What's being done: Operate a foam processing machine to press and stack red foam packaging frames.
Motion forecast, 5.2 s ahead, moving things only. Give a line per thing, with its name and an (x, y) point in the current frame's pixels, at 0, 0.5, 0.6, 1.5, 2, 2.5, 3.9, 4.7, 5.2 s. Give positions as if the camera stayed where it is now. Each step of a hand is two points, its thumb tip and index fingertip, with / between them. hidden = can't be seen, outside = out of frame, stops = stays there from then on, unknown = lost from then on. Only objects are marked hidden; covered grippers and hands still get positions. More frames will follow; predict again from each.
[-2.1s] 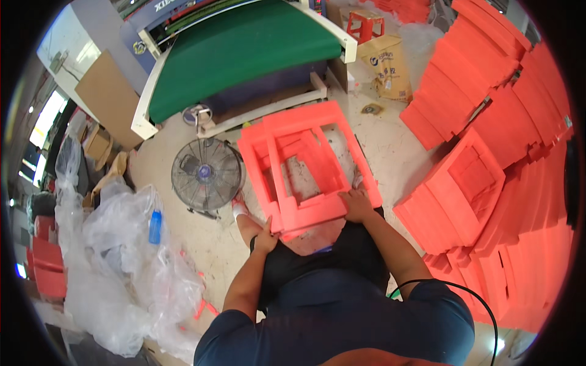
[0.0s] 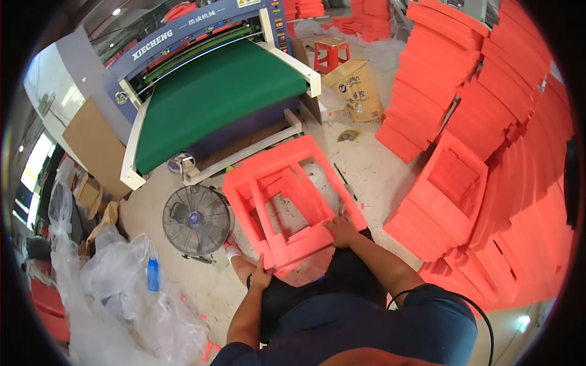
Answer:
red foam frame: (298, 199) (312, 189) (316, 189) (394, 163) (346, 70) (204, 50) hidden hidden hidden
red foam frame: (279, 212) (279, 212) (279, 212) (279, 212) (279, 212) (279, 212) (279, 203) (302, 186) (359, 172)
left hand: (272, 269)/(261, 252) (269, 271)/(258, 253) (271, 270)/(260, 252) (274, 252)/(257, 247) (278, 250)/(261, 252) (283, 253)/(266, 258) (274, 256)/(265, 251) (265, 258)/(265, 257) (282, 257)/(277, 253)
right hand: (334, 242)/(325, 223) (337, 235)/(329, 216) (339, 238)/(335, 213) (393, 189)/(395, 172) (345, 165)/(369, 137) (259, 87)/(250, 59) (323, 241)/(313, 220) (357, 227)/(349, 200) (396, 209)/(391, 198)

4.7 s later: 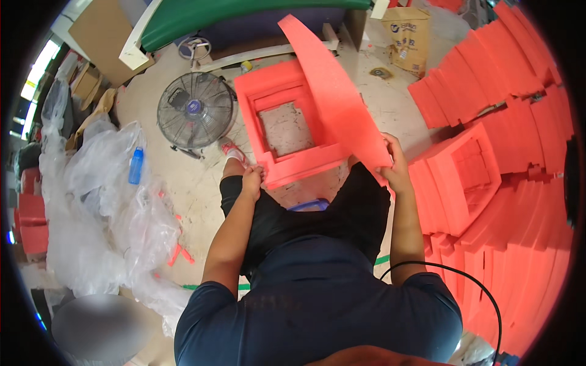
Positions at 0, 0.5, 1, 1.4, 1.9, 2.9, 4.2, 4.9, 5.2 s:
red foam frame: (337, 99) (401, 113) (395, 106) (397, 108) (441, 109) hidden (386, 99) stops
left hand: (260, 167)/(261, 166) (280, 170)/(275, 165) (280, 195)/(279, 174) (277, 168)/(275, 154) (242, 167)/(233, 170) (255, 161)/(251, 161) (249, 173)/(232, 165) stops
right hand: (378, 168)/(381, 136) (423, 169)/(419, 155) (418, 159)/(413, 144) (417, 155)/(413, 142) (414, 161)/(427, 148) unknown

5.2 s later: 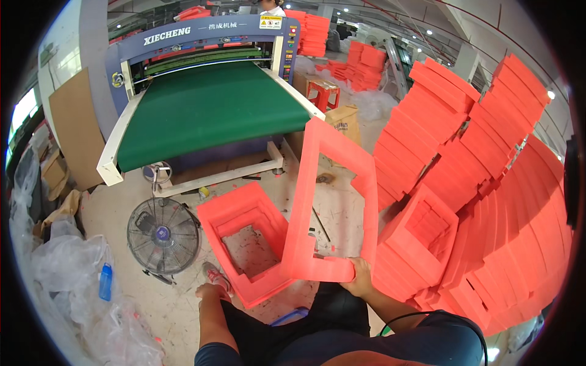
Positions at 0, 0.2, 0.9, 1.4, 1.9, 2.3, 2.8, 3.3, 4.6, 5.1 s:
red foam frame: (333, 203) (336, 203) (353, 93) (314, 68) (299, 54) (298, 53) (302, 58) (325, 76) (324, 69) (315, 62)
left hand: (229, 299)/(208, 287) (228, 300)/(206, 286) (225, 294)/(216, 288) (218, 265)/(216, 272) (97, 142)/(88, 144) (99, 148)/(94, 160) (97, 147)/(91, 161) (218, 44)/(215, 59) (175, 63)/(173, 69) (195, 93)/(190, 89)
right hand: (342, 280)/(349, 259) (343, 281)/(351, 261) (348, 163)/(366, 138) (313, 106)/(325, 86) (325, 114)/(337, 101) (331, 122)/(345, 112) (329, 124)/(345, 115) (324, 120)/(337, 106) (319, 116)/(334, 105) (323, 114)/(334, 99)

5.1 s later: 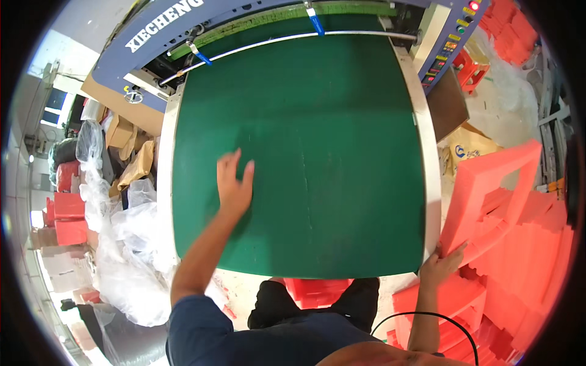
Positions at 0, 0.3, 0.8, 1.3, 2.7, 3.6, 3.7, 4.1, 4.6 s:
red foam frame: (490, 203) (492, 214) (309, 194) (301, 146) (295, 48) stops
left hand: (252, 166)/(239, 151) (199, 232)/(190, 226) (179, 248)/(172, 245) (190, 247)/(183, 242) (145, 173)/(138, 175) (157, 175)/(150, 183) stops
right hand: (442, 248)/(468, 241) (440, 243)/(465, 232) (357, 289)/(335, 283) (326, 240)/(308, 218) (417, 126)/(426, 118) (432, 130)/(436, 132) (431, 129)/(435, 132) (429, 126)/(436, 132) (433, 131)/(445, 134)

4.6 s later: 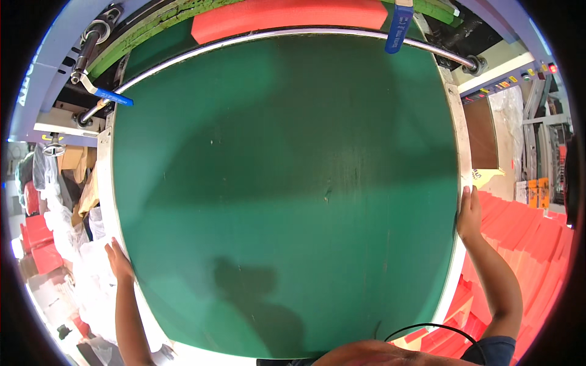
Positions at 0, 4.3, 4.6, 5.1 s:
left hand: (112, 240)/(107, 242) (114, 235)/(107, 235) (113, 239)/(105, 235) (116, 216)/(104, 215)
right hand: (468, 188)/(472, 184) (479, 180)/(475, 176) (482, 181)/(478, 177) (462, 155)/(460, 158)

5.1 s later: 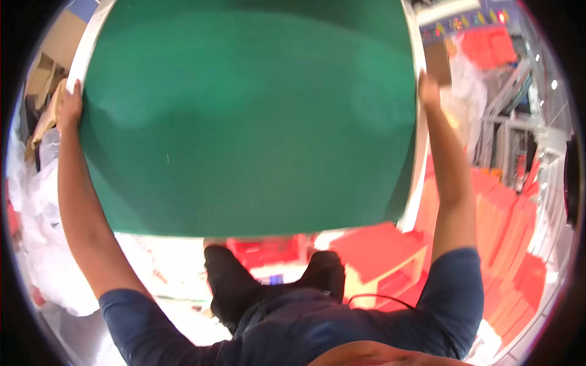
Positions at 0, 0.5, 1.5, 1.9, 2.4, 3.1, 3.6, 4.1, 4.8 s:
red foam frame: (267, 250) (267, 250) (348, 258) (479, 329) (526, 262) (309, 82) (301, 83) outside outside
left hand: (77, 82)/(63, 89) (74, 150)/(58, 140) (82, 143)/(64, 126) (100, 144)/(81, 132) (105, 168)/(81, 150) (92, 164)/(77, 150) (86, 168)/(73, 156) stops
right hand: (421, 70)/(419, 78) (370, 213)/(365, 210) (370, 252)/(374, 252) (434, 299)/(440, 308) (480, 266)/(469, 257) (395, 150)/(389, 147) (397, 141)/(391, 140) (408, 117)/(415, 111) (419, 147)/(420, 149)

